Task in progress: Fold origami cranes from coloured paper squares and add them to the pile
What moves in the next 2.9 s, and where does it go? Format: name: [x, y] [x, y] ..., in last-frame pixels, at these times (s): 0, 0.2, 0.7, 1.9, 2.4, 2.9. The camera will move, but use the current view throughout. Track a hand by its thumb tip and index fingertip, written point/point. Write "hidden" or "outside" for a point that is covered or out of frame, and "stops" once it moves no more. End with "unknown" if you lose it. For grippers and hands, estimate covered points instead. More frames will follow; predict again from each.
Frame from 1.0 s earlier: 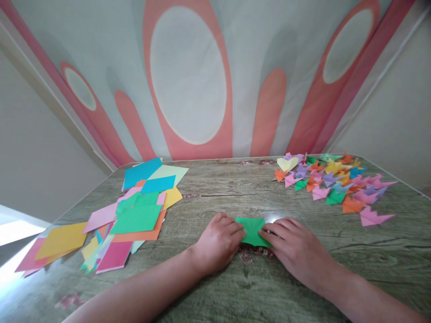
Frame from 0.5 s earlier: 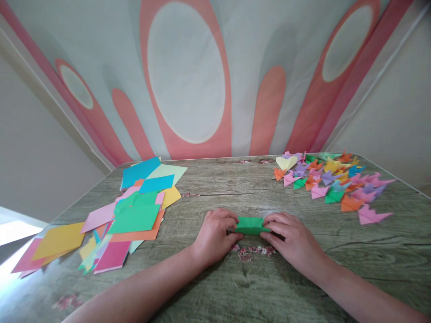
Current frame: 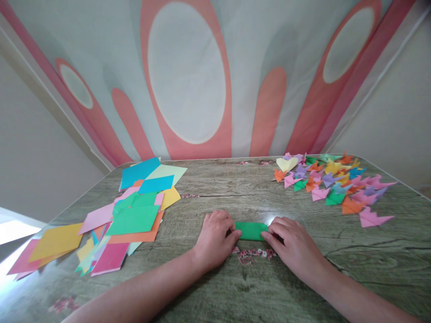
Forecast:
left hand: [240, 232]/[234, 237] [240, 234]/[234, 240] [240, 238]/[234, 245] [240, 237]/[240, 232] [247, 250]/[254, 244] [243, 249]/[258, 248]
right hand: [263, 233]/[272, 243] [264, 234]/[272, 245] [265, 238]/[275, 251] [266, 236]/[277, 248] [263, 250]/[253, 249] [268, 255]/[264, 256]

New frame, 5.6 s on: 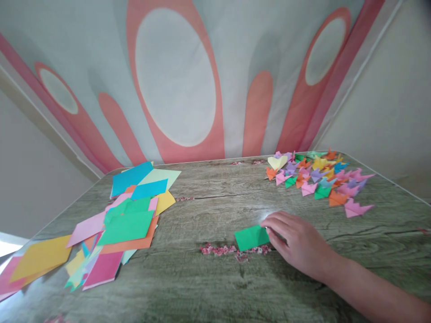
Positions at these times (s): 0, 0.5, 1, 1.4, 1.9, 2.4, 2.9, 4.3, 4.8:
green origami paper: [253, 238] [254, 240] [253, 241] [263, 244] [255, 226] [257, 212] [256, 204] [259, 208] [258, 210]
right hand: [270, 233]/[262, 230] [259, 247]/[255, 231] [266, 235]/[261, 241] [266, 230]/[260, 234] [274, 218]/[260, 221] [275, 218]/[263, 212] [269, 213]/[267, 216] [267, 215]/[267, 219] [266, 217]/[265, 219]

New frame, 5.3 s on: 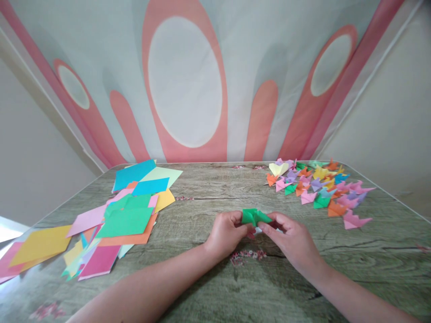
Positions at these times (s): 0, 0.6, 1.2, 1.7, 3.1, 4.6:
green origami paper: [255, 217] [255, 218] [255, 223] [257, 225] [256, 224] [260, 233]
left hand: [253, 229]/[255, 228] [257, 221]/[256, 225] [260, 225]/[262, 233] [259, 224]/[256, 229] [266, 233]/[261, 235] [261, 234]/[259, 241]

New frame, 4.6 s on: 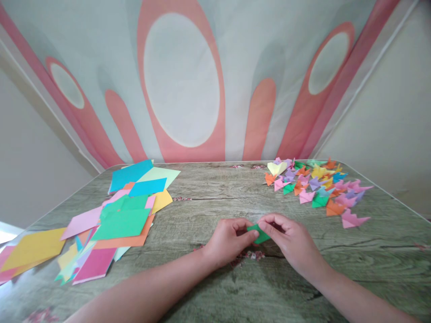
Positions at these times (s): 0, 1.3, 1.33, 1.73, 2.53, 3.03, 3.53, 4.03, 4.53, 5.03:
green origami paper: [259, 233] [250, 228] [250, 228] [252, 222] [253, 234] [254, 237] [260, 236] [258, 229] [255, 233] [257, 224]
left hand: [259, 234]/[257, 241] [247, 226]/[253, 223] [248, 226]/[253, 223] [258, 233]/[258, 225] [259, 238]/[261, 244] [261, 242]/[258, 249] [259, 232]/[255, 250] [255, 224]/[256, 246] [253, 224]/[254, 225] [256, 226]/[250, 231]
right hand: [260, 223]/[259, 229] [259, 236]/[248, 224] [259, 236]/[248, 225] [265, 227]/[263, 230] [259, 233]/[263, 242] [259, 231]/[260, 240] [261, 226]/[264, 237] [260, 225]/[263, 234] [260, 227]/[263, 233] [263, 222]/[263, 231]

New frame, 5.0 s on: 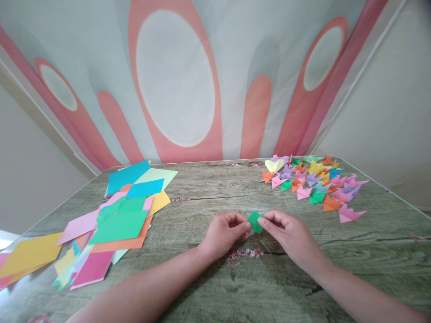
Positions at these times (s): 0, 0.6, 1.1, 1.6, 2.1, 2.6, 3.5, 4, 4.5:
green origami paper: [255, 223] [253, 233] [252, 232] [252, 233] [253, 232] [256, 236] [253, 220] [247, 217] [259, 239]
left hand: [254, 224]/[248, 229] [255, 226]/[253, 231] [253, 225]/[251, 231] [253, 228]/[247, 231] [251, 225]/[246, 227] [257, 236]/[254, 236] [254, 225]/[249, 227] [248, 219]/[240, 224] [256, 241]/[253, 248]
right hand: [260, 220]/[261, 229] [256, 228]/[259, 237] [256, 227]/[254, 234] [256, 229]/[255, 235] [256, 228]/[256, 234] [257, 228]/[257, 237] [255, 228]/[261, 239] [256, 226]/[253, 225] [256, 226]/[257, 237]

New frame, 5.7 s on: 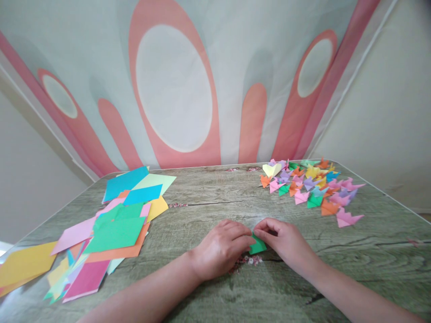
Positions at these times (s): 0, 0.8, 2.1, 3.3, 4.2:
green origami paper: [257, 245] [257, 244] [253, 252] [254, 258] [253, 258]
left hand: [248, 247]/[255, 246] [252, 256]/[250, 254] [249, 268]/[250, 269] [249, 269]/[250, 274] [248, 261]/[247, 262]
right hand: [255, 231]/[256, 237] [263, 239]/[259, 245] [266, 270]/[249, 266] [263, 267]/[264, 274] [263, 262]/[265, 269]

